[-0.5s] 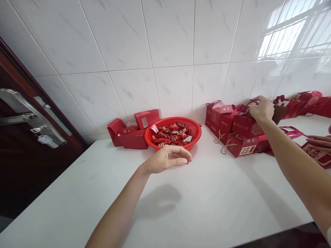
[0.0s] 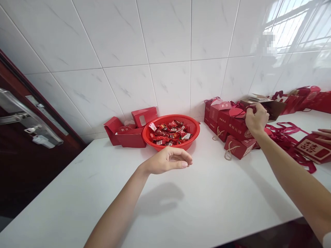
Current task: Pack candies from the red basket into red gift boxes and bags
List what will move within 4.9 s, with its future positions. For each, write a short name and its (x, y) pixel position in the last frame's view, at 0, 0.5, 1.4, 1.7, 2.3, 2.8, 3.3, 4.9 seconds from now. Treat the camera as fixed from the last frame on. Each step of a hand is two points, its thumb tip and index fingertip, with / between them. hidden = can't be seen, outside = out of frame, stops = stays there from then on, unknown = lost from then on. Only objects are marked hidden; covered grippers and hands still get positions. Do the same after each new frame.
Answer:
red gift bag with window: (132, 138) (132, 138) (132, 138) (132, 138) (132, 140) (132, 139) (122, 123) (188, 172)
left hand: (188, 166)/(192, 164) (253, 172)/(242, 157) (232, 156)/(229, 154) (206, 165)/(205, 164) (122, 145)/(124, 141) (122, 137)/(124, 137) (102, 124)/(104, 124) (170, 137)/(172, 135)
right hand: (248, 109)/(245, 108) (253, 108)/(250, 106) (247, 111)/(252, 110) (265, 123)/(266, 125) (225, 147)/(226, 150) (219, 151)/(219, 155) (218, 151)/(218, 155) (207, 145)/(198, 153)

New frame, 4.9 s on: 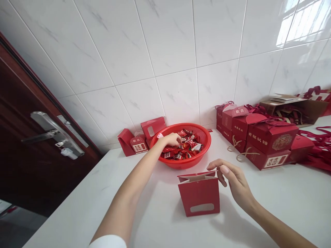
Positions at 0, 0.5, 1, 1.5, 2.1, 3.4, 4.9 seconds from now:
handful of wrapped candies: hidden hidden hidden (178, 135) (184, 129) (189, 129) (194, 131)
right hand: (220, 164)/(210, 172) (218, 163)/(211, 173) (215, 164)/(210, 175) (213, 163)/(210, 173) (190, 129)/(192, 128) (188, 130)/(192, 129) (191, 127)/(194, 126)

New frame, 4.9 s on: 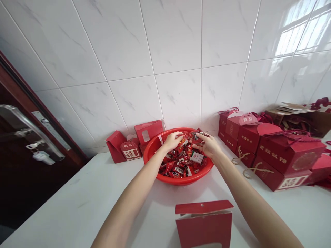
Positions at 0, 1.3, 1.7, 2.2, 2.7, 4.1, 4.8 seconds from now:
left hand: (183, 137)/(185, 135) (191, 137)/(187, 138) (189, 140)/(189, 139) (179, 151)/(184, 149) (182, 156)/(187, 153) (184, 160)/(186, 158) (184, 147)/(188, 145)

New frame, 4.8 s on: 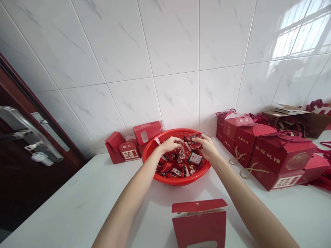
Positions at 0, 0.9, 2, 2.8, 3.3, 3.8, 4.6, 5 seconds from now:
handful of wrapped candies: (195, 140) (197, 140) (198, 140) (193, 142) (192, 139) (188, 137) (193, 136) (202, 125)
left hand: (183, 148)/(186, 146) (181, 142)/(183, 144) (192, 166)/(196, 158) (187, 147)/(187, 140) (186, 138)/(184, 131) (181, 132)/(180, 130) (182, 128)/(181, 132) (180, 231)/(174, 225)
right hand: (192, 139)/(192, 138) (193, 136)/(195, 135) (194, 136)/(195, 135) (192, 138)/(194, 136) (192, 138)/(194, 135) (188, 141)/(189, 138) (192, 134)/(194, 133) (207, 124)/(206, 122)

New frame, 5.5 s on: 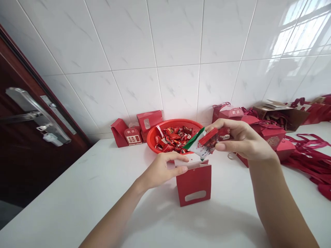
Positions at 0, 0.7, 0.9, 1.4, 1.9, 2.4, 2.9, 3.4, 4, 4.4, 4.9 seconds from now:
red gift bag with window: (194, 183) (194, 184) (194, 184) (194, 185) (193, 185) (194, 185) (193, 185) (194, 185) (189, 175) (187, 175) (188, 173)
handful of wrapped candies: (204, 143) (194, 156) (194, 156) (193, 161) (195, 164) (194, 160) (190, 168) (192, 197) (190, 190) (187, 190) (189, 187)
left hand: (188, 168)/(190, 161) (188, 178)/(190, 157) (188, 179)/(192, 156) (188, 178)/(191, 157) (188, 178)/(192, 159) (189, 178)/(193, 158) (188, 178)/(192, 159) (189, 177)/(192, 159) (181, 159)/(180, 138) (175, 151)/(175, 145) (175, 152)/(175, 150)
right hand: (214, 146)/(208, 136) (200, 162)/(190, 157) (199, 162)/(190, 159) (195, 162)/(188, 159) (194, 171)/(191, 166) (188, 157)/(193, 159) (190, 164)/(188, 164) (195, 168)/(191, 174) (200, 154)/(196, 144) (196, 149)/(195, 150) (192, 149)/(195, 149)

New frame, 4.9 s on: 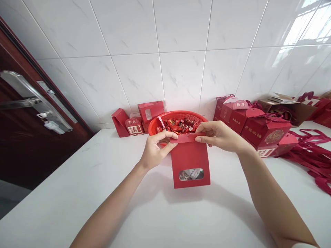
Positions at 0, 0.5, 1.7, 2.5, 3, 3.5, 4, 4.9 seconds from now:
red gift bag with window: (190, 162) (193, 156) (284, 163) (313, 157) (299, 152) stops
handful of wrapped candies: (191, 174) (195, 166) (276, 175) (299, 164) (296, 160) stops
small red box with double-happiness label: (134, 127) (134, 127) (134, 127) (134, 127) (134, 127) (134, 127) (132, 129) (202, 170)
left hand: (177, 142)/(177, 140) (182, 142)/(181, 139) (181, 144)/(181, 143) (181, 145)/(181, 144) (180, 146)/(181, 145) (149, 125)/(150, 121) (123, 121)/(126, 121) (185, 166)/(193, 171)
right hand: (195, 139)/(198, 140) (196, 140)/(200, 140) (314, 149)/(318, 149) outside (205, 170)/(205, 175) (202, 177)/(202, 184) (203, 177)/(203, 185) (214, 163)/(210, 152)

